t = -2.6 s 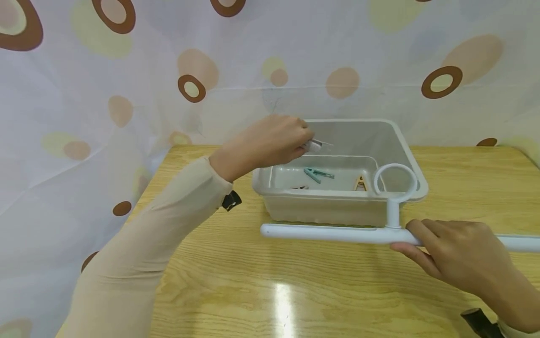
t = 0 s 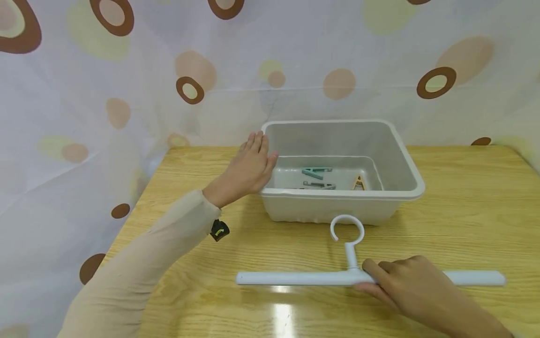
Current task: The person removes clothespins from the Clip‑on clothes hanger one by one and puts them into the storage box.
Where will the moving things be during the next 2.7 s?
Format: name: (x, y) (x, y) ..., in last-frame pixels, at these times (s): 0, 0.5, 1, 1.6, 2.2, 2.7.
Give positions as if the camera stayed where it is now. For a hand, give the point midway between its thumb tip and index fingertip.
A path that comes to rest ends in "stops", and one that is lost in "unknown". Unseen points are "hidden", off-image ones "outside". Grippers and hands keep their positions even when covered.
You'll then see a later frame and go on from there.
white plastic clothes hanger: hidden (335, 278) (332, 271) stops

